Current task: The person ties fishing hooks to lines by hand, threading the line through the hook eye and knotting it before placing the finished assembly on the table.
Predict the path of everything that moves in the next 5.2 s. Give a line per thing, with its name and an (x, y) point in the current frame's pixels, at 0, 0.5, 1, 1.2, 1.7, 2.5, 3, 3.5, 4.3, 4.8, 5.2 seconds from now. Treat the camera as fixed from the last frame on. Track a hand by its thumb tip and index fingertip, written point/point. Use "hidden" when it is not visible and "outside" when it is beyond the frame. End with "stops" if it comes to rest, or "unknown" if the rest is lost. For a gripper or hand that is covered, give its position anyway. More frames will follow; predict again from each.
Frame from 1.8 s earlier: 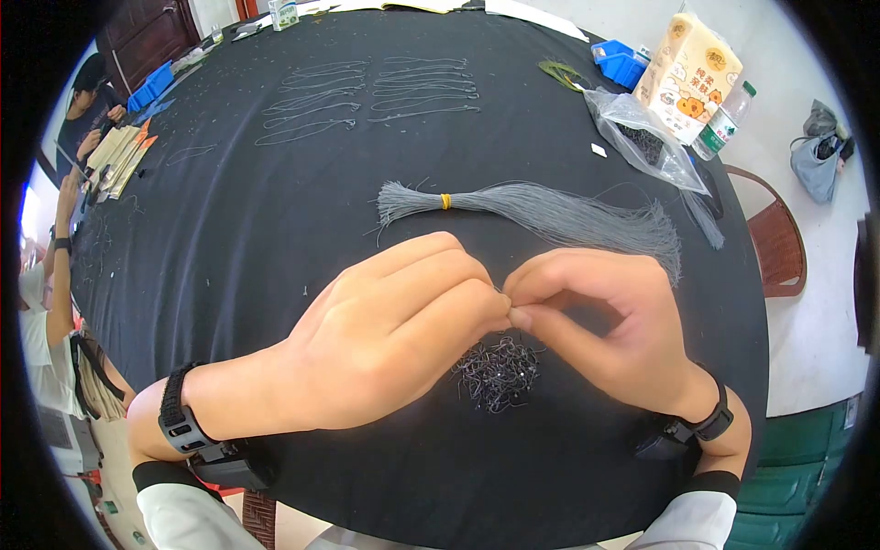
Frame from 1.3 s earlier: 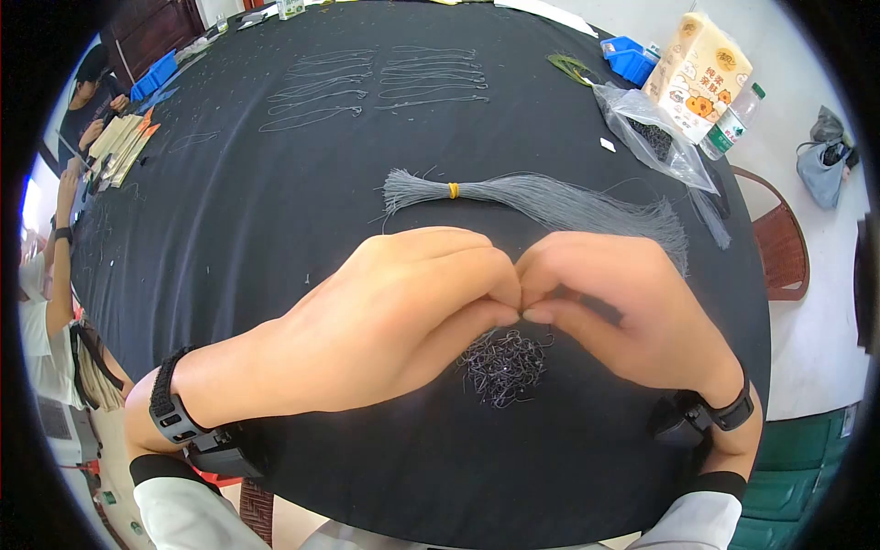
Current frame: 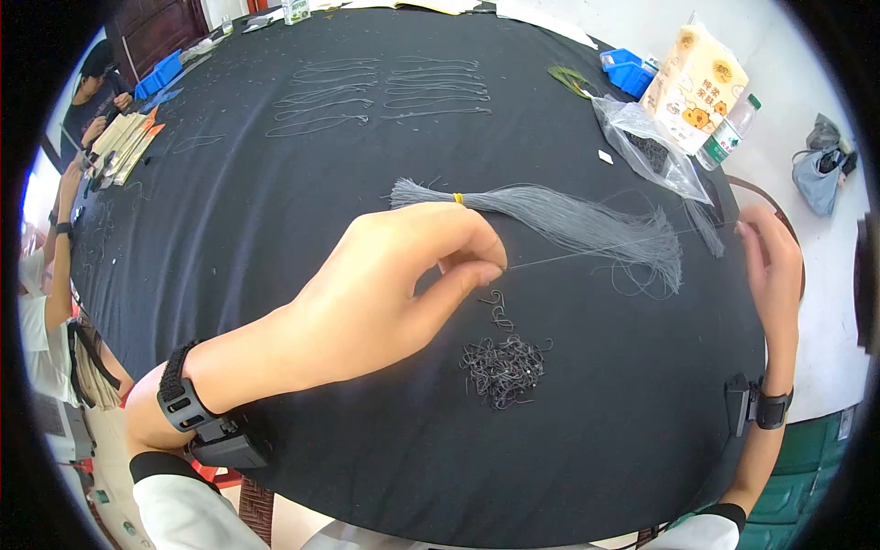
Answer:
gray fishing line with tied hook: (591, 252) (559, 316) (538, 342) (534, 337) (538, 333) (582, 209) (348, 155) (237, 159) (182, 167) stops
left hand: (476, 276)/(483, 265) (493, 305)/(512, 289) (477, 333)/(521, 316) (479, 329)/(521, 315) (489, 316)/(519, 314) (512, 278)/(513, 280) (359, 181)/(370, 103) (186, 88)/(206, 86) (156, 146)/(147, 157) (337, 194)/(337, 158) (456, 208)/(460, 181)
right hand: (747, 228)/(749, 222) (646, 334)/(649, 307) (552, 351)/(541, 351) (552, 351)/(537, 353) (567, 350)/(551, 350) (732, 116)/(682, 147) (334, 87)/(339, 110) (185, 70)/(198, 58) (477, 111)/(478, 106) (496, 196)/(501, 193) (496, 186)/(504, 189)

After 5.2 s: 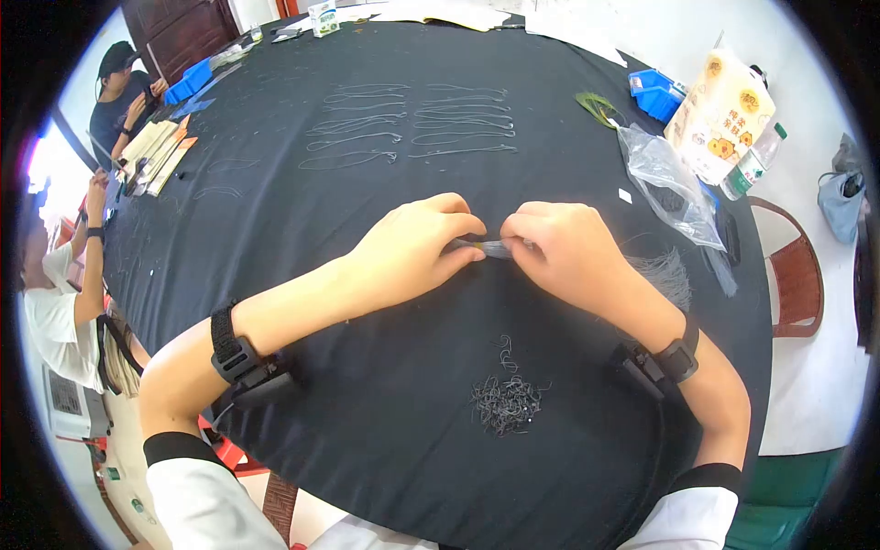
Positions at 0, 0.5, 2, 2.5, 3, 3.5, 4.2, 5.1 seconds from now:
gray fishing line strand: hidden hidden (535, 306) (536, 307) (537, 326) (542, 337) (550, 331) (554, 335)
small dark fishing hook: hidden hidden (503, 347) (515, 316) (533, 323) (539, 336) (537, 326) (546, 335)
left hand: (473, 257)/(479, 230) (475, 259)/(479, 240) (494, 345)/(496, 329) (511, 315)/(507, 314) (524, 328)/(523, 318) (522, 343)/(532, 327) (517, 331)/(527, 316) (519, 339)/(536, 322)
right hand: (511, 240)/(518, 242) (514, 230)/(520, 230) (563, 315)/(559, 315) (546, 323)/(543, 329) (548, 331)/(535, 333) (554, 341)/(550, 340) (566, 337)/(575, 291) (567, 343)/(561, 341)

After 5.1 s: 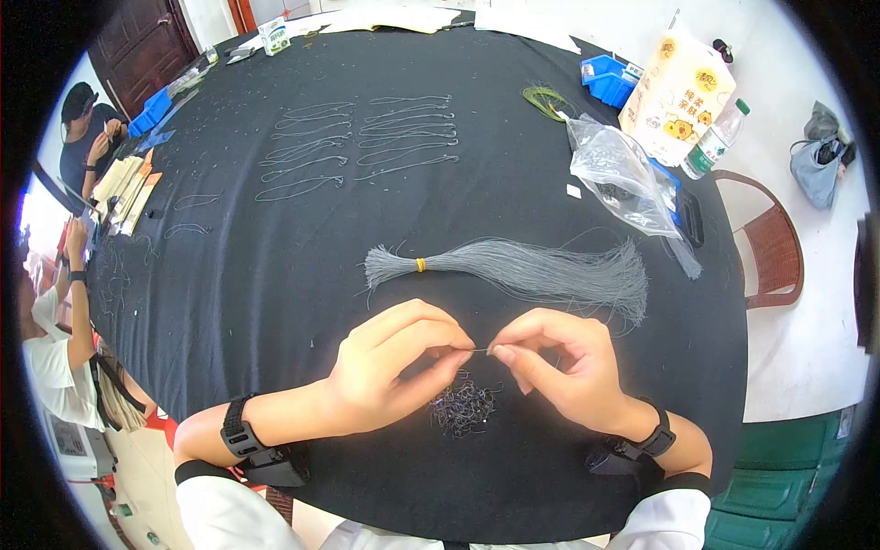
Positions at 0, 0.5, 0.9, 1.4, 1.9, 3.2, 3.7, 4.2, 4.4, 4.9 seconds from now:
gray fishing line strand: (487, 349) (485, 348) (484, 351) (486, 365) (495, 358) (486, 370) (486, 354) (509, 237) (428, 234) (484, 339)
small dark fishing hook: (478, 349) (478, 347) (477, 351) (483, 364) (486, 360) (482, 370) (479, 352) (354, 197) (381, 228) (479, 336)
left hand: (456, 354)/(465, 340) (454, 351)/(464, 336) (454, 354)/(465, 342) (463, 370)/(472, 357) (459, 369)/(470, 354) (461, 378)/(475, 361) (449, 355)/(462, 344) (345, 198)/(352, 207) (352, 205)/(362, 211) (459, 323)/(471, 328)
right hand: (499, 355)/(494, 353) (498, 357)/(495, 358) (491, 356)/(482, 344) (494, 369)/(487, 366) (509, 367)/(504, 363) (497, 374)/(489, 368) (508, 368)/(501, 370) (658, 299)/(653, 300) (636, 319)/(634, 322) (506, 369)/(504, 351)

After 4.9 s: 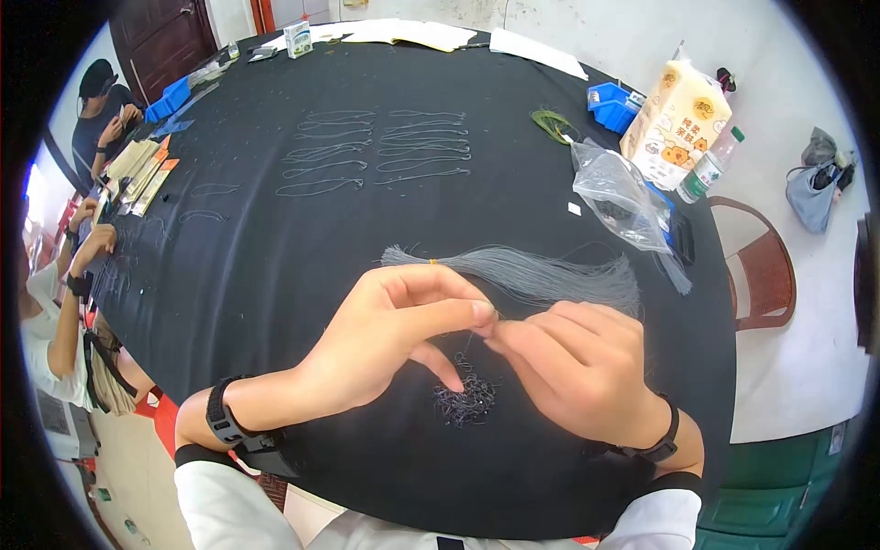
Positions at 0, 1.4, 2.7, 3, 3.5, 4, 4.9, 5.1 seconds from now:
gray fishing line strand: (498, 320) (516, 326) (511, 332) (528, 321) (523, 323) (524, 355) (525, 346) (514, 353)
small dark fishing hook: (494, 316) (497, 324) (502, 333) (498, 326) (500, 327) (502, 330) (505, 337) (507, 342)
left hand: (478, 303)/(487, 310) (483, 332)/(488, 322) (485, 341)/(489, 331) (480, 332)/(485, 321) (471, 328)/(484, 318) (481, 355)/(501, 344) (473, 341)/(492, 328) (477, 356)/(494, 341)
right hand: (515, 350)/(514, 331) (507, 336)/(507, 312) (515, 334)/(515, 317) (511, 339)/(502, 329) (502, 363)/(508, 348) (537, 346)/(538, 325) (520, 387)/(510, 364) (542, 370)/(535, 347)

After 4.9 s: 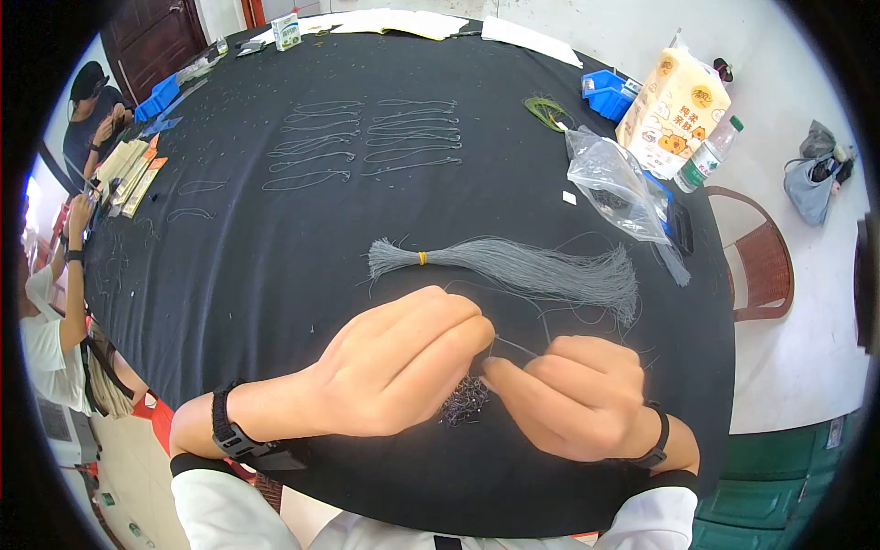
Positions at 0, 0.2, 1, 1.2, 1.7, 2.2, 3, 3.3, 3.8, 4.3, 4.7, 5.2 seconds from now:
gray fishing line strand: (517, 346) (505, 354) (523, 383) (516, 368) (518, 348) (516, 346) (512, 338) (504, 315) (519, 349) (512, 360) (515, 336) (507, 314)
small dark fishing hook: (495, 337) (497, 343) (504, 367) (506, 373) (493, 340) (496, 339) (493, 331) (497, 340) (502, 355) (508, 369) (494, 335) (502, 357)
left hand: (461, 341)/(480, 328) (466, 357)/(483, 342) (473, 365)/(490, 357) (474, 366)/(490, 359) (457, 336)/(472, 330) (462, 340)/(480, 330) (459, 333)/(477, 323) (462, 338)/(473, 325) (469, 347)/(483, 336) (479, 368)/(489, 357) (460, 341)/(477, 327) (456, 342)/(470, 331)
right hand: (512, 389)/(500, 365) (534, 371)/(527, 348) (503, 354)/(493, 342) (524, 348)/(517, 336) (514, 381)/(502, 360) (530, 385)/(511, 357) (526, 369)/(527, 351) (515, 367)/(497, 336) (530, 393)/(510, 364) (530, 342)/(531, 322) (533, 363)/(538, 345) (502, 354)/(499, 332)

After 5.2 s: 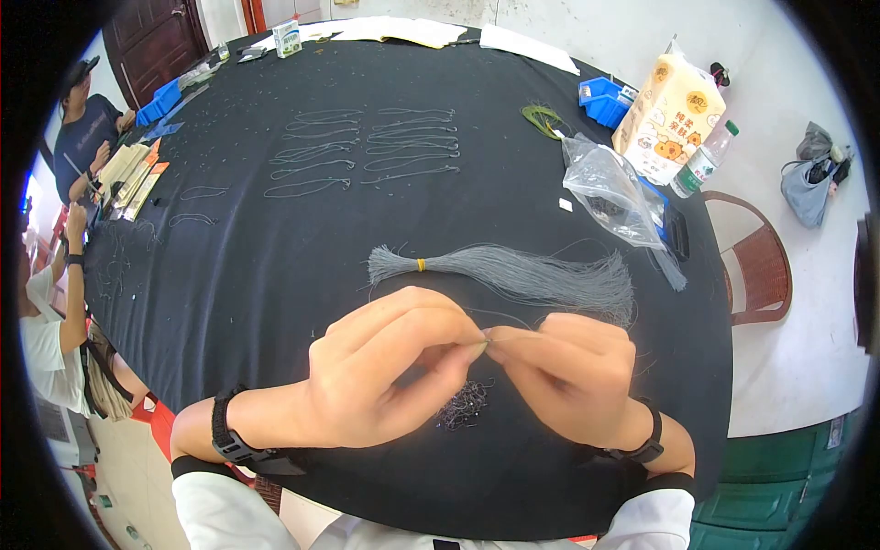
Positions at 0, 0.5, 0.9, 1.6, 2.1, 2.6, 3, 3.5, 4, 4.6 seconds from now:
gray fishing line strand: (503, 318) (505, 368) (507, 370) (503, 355) (510, 361) (516, 388) (511, 326) (526, 351) (526, 328) (518, 342)
small dark fishing hook: (498, 359) (505, 380) hidden hidden hidden hidden hidden (494, 356) (498, 358) (486, 335)
left hand: (454, 345)/(467, 333) (470, 382)/(487, 372) (464, 370)/(481, 356) (472, 363)/(484, 350) (477, 373)/(491, 361) (467, 372)/(483, 367) (456, 358)/(478, 352) (456, 350)/(479, 341) (459, 360)/(473, 345) (448, 344)/(466, 330)
right hand: (499, 356)/(495, 335) (507, 346)/(497, 331) (484, 382)/(469, 362) (533, 370)/(525, 348) (531, 339)/(527, 325) (509, 356)/(499, 346) (492, 390)/(487, 380) (501, 406)/(498, 392) (515, 372)/(517, 350) (538, 353)/(548, 309)

